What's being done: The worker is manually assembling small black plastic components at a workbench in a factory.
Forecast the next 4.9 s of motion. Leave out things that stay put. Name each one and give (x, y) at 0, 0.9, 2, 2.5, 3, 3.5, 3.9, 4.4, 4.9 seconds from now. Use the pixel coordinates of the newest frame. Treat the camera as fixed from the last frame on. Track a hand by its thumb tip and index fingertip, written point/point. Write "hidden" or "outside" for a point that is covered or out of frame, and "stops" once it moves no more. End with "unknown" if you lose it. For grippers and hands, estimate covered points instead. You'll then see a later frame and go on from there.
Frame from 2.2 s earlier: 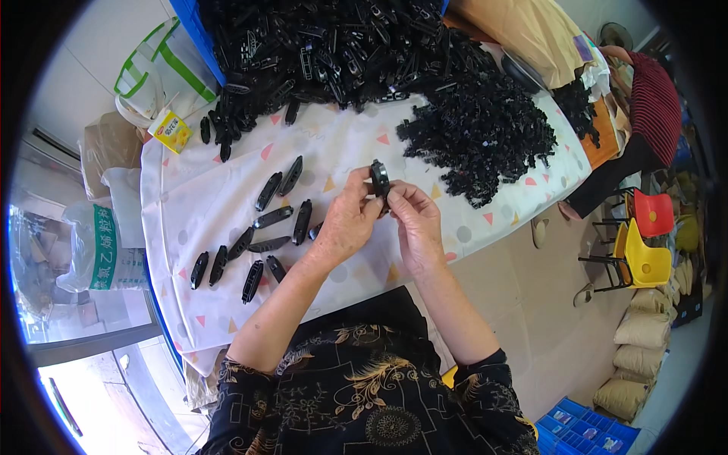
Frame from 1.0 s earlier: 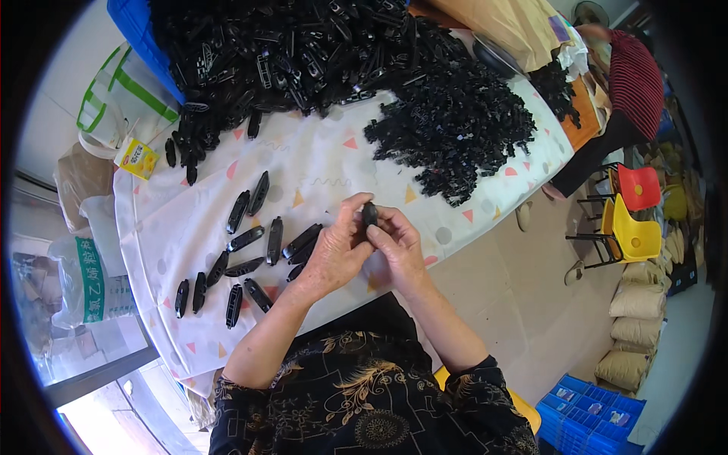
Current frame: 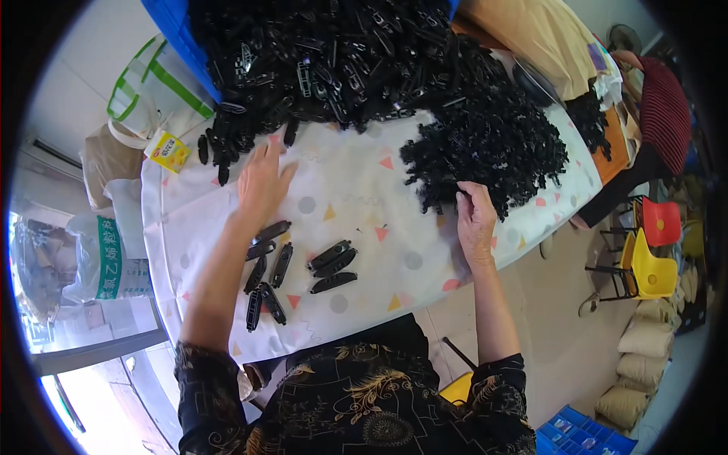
black oblong plastic shell: (291, 131) (373, 228) (413, 271) (412, 273) (403, 257) (347, 173) (316, 128) (312, 149) (334, 200)
small black plastic insert: (463, 191) (437, 222) (419, 273) hidden hidden hidden hidden hidden hidden
small black plastic insert: hidden hidden hidden hidden hidden hidden (419, 205) (449, 200) (457, 216)
left hand: (291, 169)/(280, 155) (367, 234)/(369, 213) (414, 280)/(414, 244) (413, 291)/(413, 248) (403, 275)/(413, 231) (335, 159)/(331, 153) (301, 131)/(311, 120) (301, 153)/(301, 144) (372, 188)/(363, 187)
right hand: (461, 196)/(460, 186) (449, 230)/(449, 229) (423, 280)/(430, 282) (410, 285)/(412, 253) (405, 267)/(407, 244) (436, 212)/(439, 200) (423, 210)/(427, 202) (458, 200)/(459, 189) (462, 222)/(464, 214)

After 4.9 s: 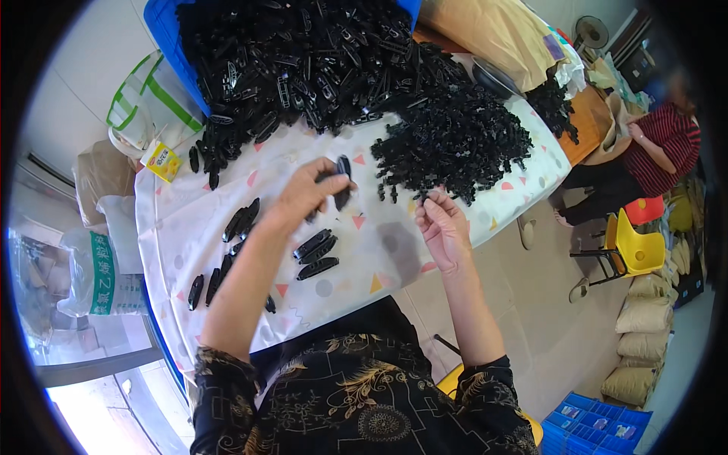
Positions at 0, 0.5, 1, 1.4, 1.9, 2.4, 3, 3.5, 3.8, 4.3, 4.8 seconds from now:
black oblong plastic shell: (312, 192) (350, 257) (356, 267) (369, 252) hidden hidden (291, 290) stops
black oblong plastic shell: (342, 182) (379, 228) (382, 247) (389, 235) (388, 238) (384, 250) (299, 230) stops
black oblong plastic shell: hidden hidden hidden hidden hidden hidden hidden hidden hidden (295, 149) (369, 205)
small black plastic insert: (423, 199) (389, 236) hidden hidden hidden hidden hidden hidden hidden hidden hidden
small black plastic insert: hidden hidden hidden hidden hidden hidden hidden (393, 183) (404, 196) (398, 201) (376, 211)
left hand: (343, 180)/(336, 181) (374, 219)/(379, 222) (384, 238)/(385, 238) (387, 258)/(387, 233) (383, 262)/(379, 221) (377, 262)/(385, 237) (289, 228)/(288, 212) (265, 143)/(262, 132) (255, 142)/(254, 132) (284, 165)/(283, 148) (366, 228)/(363, 207)
right hand: (428, 204)/(429, 197) (400, 236)/(400, 229) (397, 252)/(394, 241) (395, 245)/(396, 218) (383, 246)/(380, 227) (405, 248)/(405, 234) (399, 197)/(397, 191) (400, 195)/(396, 191) (407, 195)/(404, 189) (402, 205)/(403, 200) (383, 209)/(384, 208)

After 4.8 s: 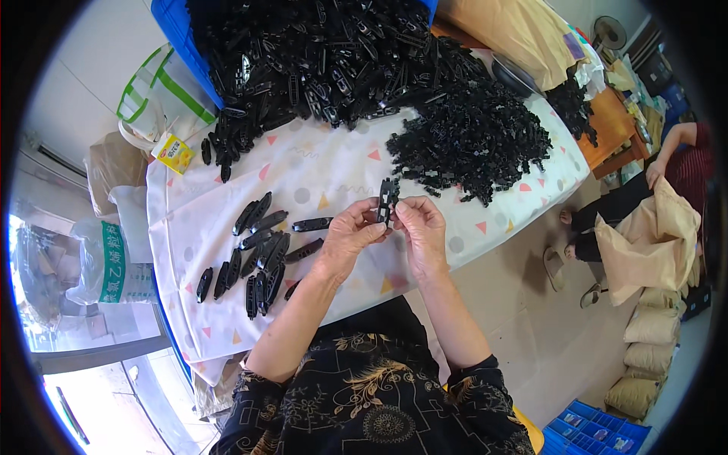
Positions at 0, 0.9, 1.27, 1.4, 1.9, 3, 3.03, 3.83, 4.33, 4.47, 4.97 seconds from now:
black oblong plastic shell: (387, 201) (380, 210) (382, 213) (382, 215) (386, 220) hidden hidden hidden (354, 271) (354, 277) (359, 287)
black oblong plastic shell: hidden hidden hidden hidden hidden hidden hidden (327, 141) (385, 232) (389, 244) (389, 252)
small black plastic insert: hidden hidden hidden hidden hidden (397, 189) (397, 189) (418, 210) (396, 247) hidden hidden
left hand: (383, 225)/(380, 203) (387, 234)/(380, 215) (387, 236)/(379, 212) (387, 239)/(379, 208) (388, 243)/(379, 207) (297, 143)/(286, 137) (296, 138)/(284, 132) (328, 160)/(320, 150) (375, 242)/(384, 227) (381, 251)/(388, 236) (382, 263)/(385, 243)
right hand: (401, 206)/(401, 205) (388, 218)/(389, 217) (391, 225)/(392, 223) (392, 226)/(391, 225) (395, 228)/(395, 228) (398, 197)/(406, 189) (397, 196)/(405, 190) (424, 215)/(421, 212) (407, 246)/(404, 244) (410, 257)/(407, 254) (400, 253)/(401, 230)

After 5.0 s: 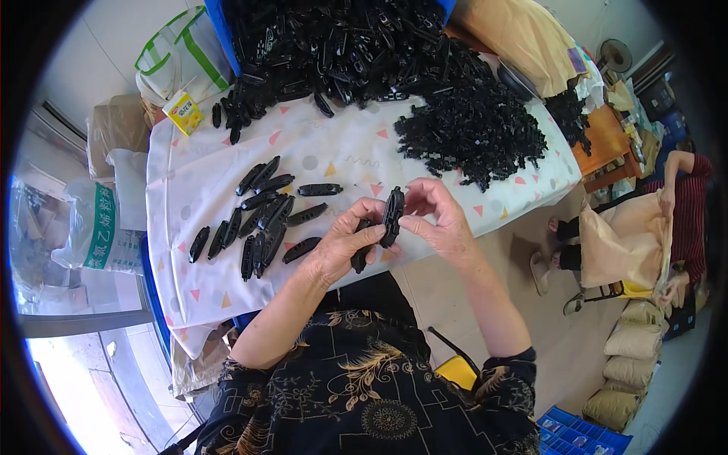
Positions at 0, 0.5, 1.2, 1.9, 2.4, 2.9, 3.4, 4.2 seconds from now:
black oblong plastic shell: (361, 250) (366, 233) (333, 224) (303, 215) stops
black oblong plastic shell: (392, 216) (387, 212) (347, 215) (334, 216) stops
black oblong plastic shell: (324, 105) (324, 105) (324, 105) (326, 114) (391, 192) (393, 196) (392, 207) (389, 190)
small black plastic insert: hidden hidden hidden (444, 176) (413, 192) hidden hidden hidden
left hand: (385, 226)/(388, 209) (389, 239)/(381, 200) (341, 227)/(350, 211) (321, 125)/(322, 114) (396, 204)/(392, 181) (395, 221)/(386, 181) (396, 231)/(388, 188) (392, 218)/(392, 177)
right hand: (403, 218)/(405, 196) (391, 224)/(388, 199) (434, 189)/(437, 181) (451, 179)/(451, 175) (418, 198)/(418, 197) (403, 210)/(404, 208) (394, 215)/(396, 193) (390, 205)/(390, 190)

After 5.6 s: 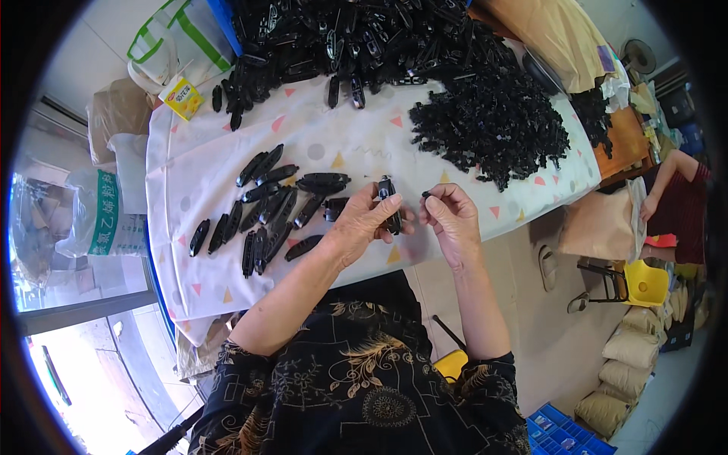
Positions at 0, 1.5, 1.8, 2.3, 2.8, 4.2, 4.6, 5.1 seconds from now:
black oblong plastic shell: (389, 205) (401, 212) (400, 215) (401, 213) (345, 216) stops
black oblong plastic shell: (333, 91) (333, 91) (333, 91) (333, 91) (332, 87) (406, 213) (411, 206) (402, 224)
left hand: (400, 197)/(400, 194) (410, 234)/(401, 200) (406, 236)/(398, 195) (397, 233)/(411, 190) (339, 103)/(323, 90) (407, 235)/(409, 194) (408, 232)/(409, 182) (400, 243)/(415, 203)
right hand: (431, 198)/(434, 194) (414, 220)/(413, 220) (408, 220)/(409, 206) (407, 222)/(406, 204) (471, 161)/(474, 154) (420, 228)/(418, 221) (411, 218)/(410, 193) (429, 210)/(425, 196)

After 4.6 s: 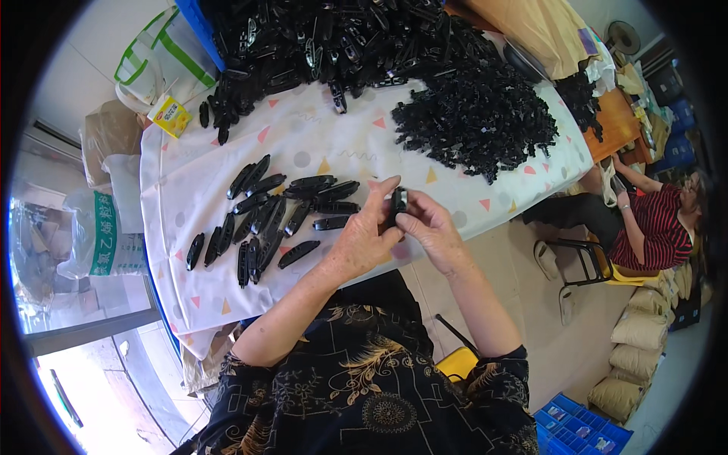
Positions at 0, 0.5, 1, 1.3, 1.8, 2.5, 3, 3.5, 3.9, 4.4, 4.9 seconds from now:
black oblong plastic shell: (398, 206) (391, 223) (374, 220) stops
black oblong plastic shell: (338, 97) (338, 97) (338, 97) (336, 101) (372, 150) (412, 215) (407, 208) (394, 196) (380, 211) (359, 128) (359, 128)
black oblong plastic shell: hidden hidden hidden hidden hidden hidden hidden hidden hidden (348, 53) (369, 156)
small black plastic insert: hidden hidden hidden hidden hidden hidden hidden hidden hidden (460, 148) (421, 168)
left hand: (398, 231)/(395, 182) (390, 243)/(402, 202) (360, 234)/(377, 209) (341, 106)/(324, 100) (381, 169)/(378, 157) (412, 242)/(410, 199) (407, 234)/(400, 186) (393, 218)/(395, 176) (365, 224)/(387, 190) (353, 71)/(337, 54) (373, 163)/(371, 149)
right hand: (400, 217)/(397, 193) (417, 209)/(412, 195) (439, 160)/(436, 149) (433, 147)/(440, 141) (424, 176)/(428, 174) (432, 227)/(426, 224) (411, 220)/(409, 193) (402, 202)/(397, 190) (466, 165)/(462, 151) (452, 151)/(464, 145) (423, 174)/(425, 171)

